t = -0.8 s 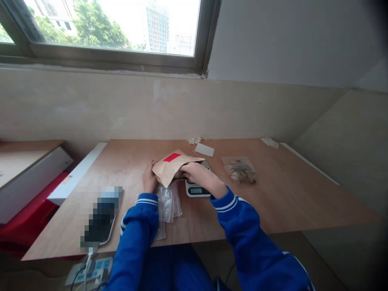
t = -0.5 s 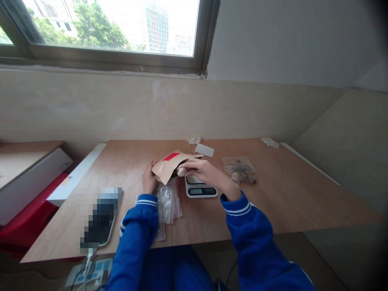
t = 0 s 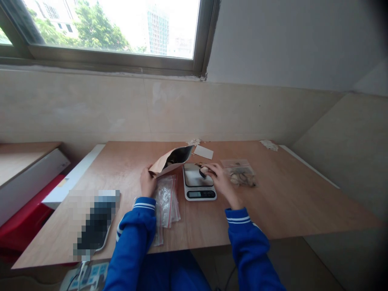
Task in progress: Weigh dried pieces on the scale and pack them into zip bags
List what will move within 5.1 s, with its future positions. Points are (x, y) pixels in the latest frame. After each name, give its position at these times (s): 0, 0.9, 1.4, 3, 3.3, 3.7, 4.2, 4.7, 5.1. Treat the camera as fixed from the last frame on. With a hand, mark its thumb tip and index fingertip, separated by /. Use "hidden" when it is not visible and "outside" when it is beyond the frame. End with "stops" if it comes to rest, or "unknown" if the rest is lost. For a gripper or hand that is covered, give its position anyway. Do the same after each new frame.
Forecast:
kraft paper pouch with red label: (172, 160) (172, 161) (173, 160) (174, 169) (170, 166) (168, 152) (163, 149) stops
brown oval dried slice: hidden hidden hidden hidden hidden (199, 165) (193, 179) stops
left hand: (156, 173)/(153, 165) (156, 173)/(153, 166) (157, 172)/(153, 166) (157, 173)/(155, 166) (157, 174)/(155, 166) (158, 173)/(155, 169) (157, 172)/(153, 171) (144, 173)/(140, 166) (142, 168)/(145, 167)
right hand: (208, 171)/(203, 166) (214, 180)/(208, 179) (204, 182)/(206, 173) unknown

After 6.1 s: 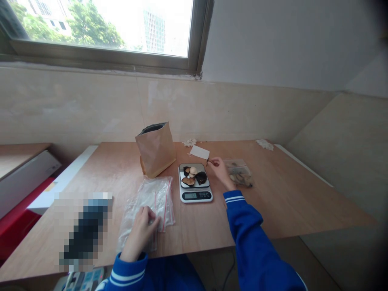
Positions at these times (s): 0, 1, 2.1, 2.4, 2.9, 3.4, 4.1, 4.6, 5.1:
long dark dried slice: (207, 162) (222, 197) (222, 197) (222, 197) (222, 197) (221, 196) (195, 172) (183, 169) (185, 171)
small dark-rimmed dried slice: (187, 171) (187, 171) (187, 171) (186, 169) (207, 163) (212, 185) stops
left hand: (158, 215)/(153, 219) (168, 206)/(167, 211) (160, 206)/(158, 209) (162, 204)/(160, 207) (163, 205)/(161, 207) (163, 206)/(161, 208) (163, 205)/(161, 208) (163, 204)/(163, 207) (155, 179)/(139, 168)
right hand: (208, 161)/(210, 161) (193, 218)/(190, 206) (193, 165)/(189, 162) (186, 171)/(183, 166) (208, 163)/(207, 161) (217, 184)/(213, 180) (192, 172)/(192, 170) (184, 169)/(183, 171) (222, 174)/(215, 177)

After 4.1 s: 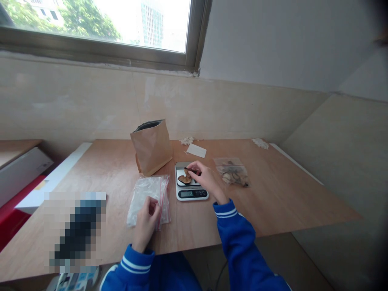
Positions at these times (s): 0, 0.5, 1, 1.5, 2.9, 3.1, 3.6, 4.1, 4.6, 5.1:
kraft paper pouch with red label: (152, 147) (152, 147) (152, 147) (158, 151) (166, 173) (164, 170) (160, 154) (157, 149) stops
long dark dried slice: (192, 171) (180, 168) (181, 170) (181, 170) (181, 170) (181, 170) (181, 170) (181, 170) (179, 167) (216, 187)
pale dried slice with dark edge: hidden hidden hidden hidden hidden hidden (202, 161) (193, 166) stops
left hand: (159, 204)/(157, 206) (159, 203)/(158, 206) (151, 177)/(134, 167) (150, 171)/(146, 164) (147, 172)/(148, 166) (149, 172)/(148, 166) (149, 172)/(145, 163) (149, 171)/(144, 163) (145, 172)/(143, 167) (143, 171)/(138, 165)
right hand: (189, 171)/(188, 168) (180, 167)/(180, 169) (218, 173)/(211, 175) (192, 150)/(183, 148) (162, 180)/(157, 174) (170, 182)/(167, 182) (205, 161)/(206, 163) (195, 163)/(193, 160) (181, 162)/(176, 162) (215, 177)/(213, 178)

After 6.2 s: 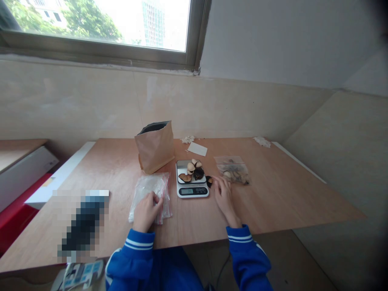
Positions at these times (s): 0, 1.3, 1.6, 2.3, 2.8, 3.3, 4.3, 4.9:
large black dried piece: (198, 173) (198, 174) (207, 169) (213, 171) stops
long dark dried slice: hidden hidden (216, 193) hidden hidden (218, 192) (201, 180) (198, 178)
small dark-rimmed dried slice: (209, 181) (209, 181) (209, 181) (211, 183) (197, 171) stops
left hand: (161, 197)/(157, 203) (154, 168)/(142, 159) (151, 169)/(144, 164) (151, 169)/(145, 165) (151, 169)/(145, 165) (151, 169)/(144, 165) (151, 169)/(144, 165) (148, 169)/(137, 158)
right hand: (216, 182)/(211, 176) (198, 175)/(196, 169) (204, 170)/(204, 167) (213, 182)/(210, 181) (199, 172)/(198, 169) (214, 191)/(214, 185) (204, 183)/(202, 181) (222, 196)/(217, 191)

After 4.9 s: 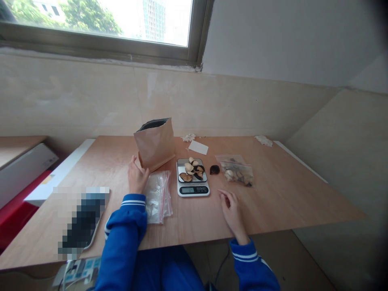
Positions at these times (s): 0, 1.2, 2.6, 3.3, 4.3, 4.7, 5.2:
clear zip bag: (156, 196) (174, 188) (172, 169) stops
brown oval dried slice: (186, 176) hidden (171, 171) hidden hidden hidden hidden
long dark dried slice: (199, 176) (199, 176) hidden hidden (190, 173) (181, 158) (173, 161)
left hand: (148, 167)/(137, 157) (172, 193)/(171, 202) (164, 170)/(164, 180) stops
right hand: (222, 195)/(218, 190) (185, 184)/(185, 191) (176, 165)/(176, 162) (172, 161)/(174, 159) (186, 171)/(186, 173) (185, 151)/(183, 156) (174, 155)/(176, 160)

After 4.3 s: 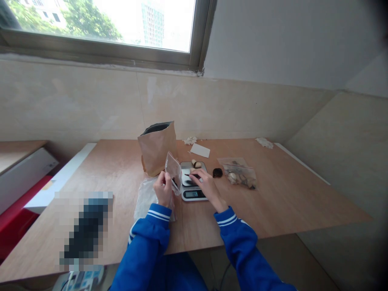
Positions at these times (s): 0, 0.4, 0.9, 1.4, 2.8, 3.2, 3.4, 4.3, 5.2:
clear zip bag: (173, 172) (173, 173) (174, 174) (173, 173) (172, 174) (179, 170) (188, 189) (189, 198) (192, 199)
long dark dried slice: (194, 177) (186, 162) (178, 165) hidden hidden hidden hidden hidden hidden
left hand: (167, 173)/(167, 184) (168, 173)/(168, 184) (167, 173)/(168, 184) (165, 172)/(167, 182) (165, 171)/(167, 181) (175, 171)/(178, 179) (175, 180)/(172, 175) (171, 187)/(174, 186) (174, 189)/(174, 190)
right hand: (190, 175)/(190, 176) (191, 155)/(188, 160) (179, 159)/(181, 164) (188, 157)/(183, 154) (181, 165)/(178, 160) (189, 177)/(185, 171) (206, 176)/(197, 179) (210, 189)/(207, 186) (212, 189)/(209, 187)

